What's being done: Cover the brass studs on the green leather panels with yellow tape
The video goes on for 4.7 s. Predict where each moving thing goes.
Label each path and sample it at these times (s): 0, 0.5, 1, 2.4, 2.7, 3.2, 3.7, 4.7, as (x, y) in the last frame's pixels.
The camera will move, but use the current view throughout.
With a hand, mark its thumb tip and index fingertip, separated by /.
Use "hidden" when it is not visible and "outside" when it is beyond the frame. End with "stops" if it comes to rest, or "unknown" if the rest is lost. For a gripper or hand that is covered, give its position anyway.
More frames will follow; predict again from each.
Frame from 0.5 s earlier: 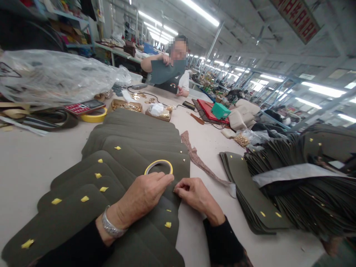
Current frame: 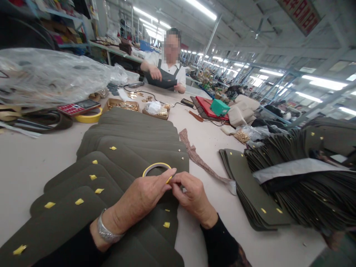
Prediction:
yellow tape roll: (157, 174) (154, 175) (154, 174) (147, 167) (160, 171) (164, 172) (163, 172) (160, 174)
left hand: (168, 187)/(175, 171) (165, 182)/(166, 187) (162, 189)/(164, 192) (161, 174)/(161, 177) (170, 180)/(178, 169) (174, 185)/(180, 169) (174, 184)/(174, 190) (167, 191)/(170, 194)
right hand: (175, 183)/(169, 186) (178, 185)/(173, 188) (187, 176)/(186, 179) (183, 188)/(180, 193) (185, 177)/(180, 175) (180, 182)/(175, 185) (181, 178)/(180, 181) (188, 171)/(186, 169)

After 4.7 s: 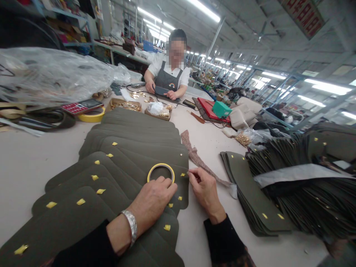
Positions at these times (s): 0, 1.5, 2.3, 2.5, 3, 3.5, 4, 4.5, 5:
yellow tape roll: (161, 176) (163, 173) (156, 170) (156, 171) (157, 172) (150, 177) (139, 179) (146, 158) (163, 161)
left hand: (168, 193)/(171, 196) (171, 184)/(173, 185) (164, 185)/(166, 188) (165, 185)/(166, 187) (165, 185)/(165, 188) (161, 189)/(163, 190) (150, 193)/(151, 194) (152, 172)/(158, 171) (172, 169)/(181, 153)
right hand: (190, 173)/(187, 172) (181, 183)/(176, 187) (183, 175)/(182, 179) (181, 176)/(178, 180) (183, 176)/(180, 177) (179, 175)/(177, 177) (178, 176)/(178, 176) (187, 170)/(183, 169) (182, 170)/(176, 166)

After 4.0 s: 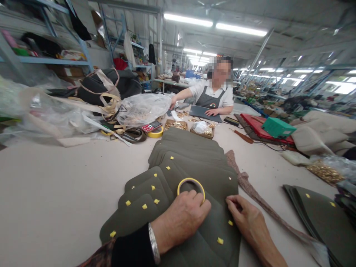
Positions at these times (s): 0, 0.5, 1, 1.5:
yellow tape roll: (191, 192) (196, 173) (216, 180) (213, 179)
left hand: (202, 209)/(202, 211) (202, 188)/(207, 189) (224, 191)/(235, 175) (224, 189)/(224, 195)
right hand: (227, 200)/(226, 200) (239, 195)/(233, 193) (237, 195)/(231, 188) (234, 193)/(230, 196)

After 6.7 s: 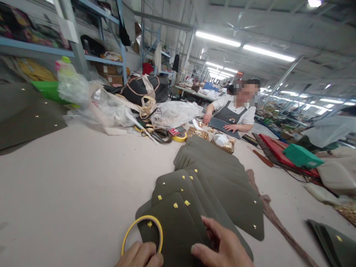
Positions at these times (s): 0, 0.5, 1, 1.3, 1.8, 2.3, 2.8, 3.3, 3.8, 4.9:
yellow tape roll: hidden hidden (133, 232) (141, 225) (138, 216) (153, 208) (154, 208) (154, 209) (152, 208) (120, 197)
stack of green leather panels: (186, 222) (175, 228) (169, 232) (169, 232) (169, 232) (169, 232) (169, 232) (169, 232) (169, 232) (177, 233)
right hand: (197, 244)/(195, 223) (171, 262)/(172, 224) (178, 232)/(171, 233) (165, 241)/(155, 239) (168, 226)/(160, 233) (167, 181)/(166, 188) (164, 182)/(163, 184) (164, 186)/(165, 191) (161, 184)/(160, 187) (204, 208)/(206, 201)

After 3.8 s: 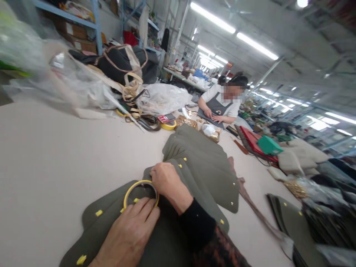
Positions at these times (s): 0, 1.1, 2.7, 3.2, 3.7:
yellow tape roll: (141, 199) (103, 191) (73, 185) stops
stack of green leather panels: (153, 222) (167, 219) (217, 247) (180, 258) (183, 253)
left hand: (145, 219)/(159, 212) (114, 212)/(130, 196) (114, 249)/(69, 190) unknown
right hand: (151, 174)/(149, 177) (193, 194)/(194, 187) outside/(216, 231) (223, 263)/(205, 244) outside/(214, 226)

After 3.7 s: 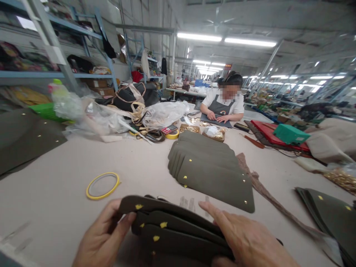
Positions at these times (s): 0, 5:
stack of green leather panels: (184, 236) outside
right hand: (218, 251)/(202, 206) outside

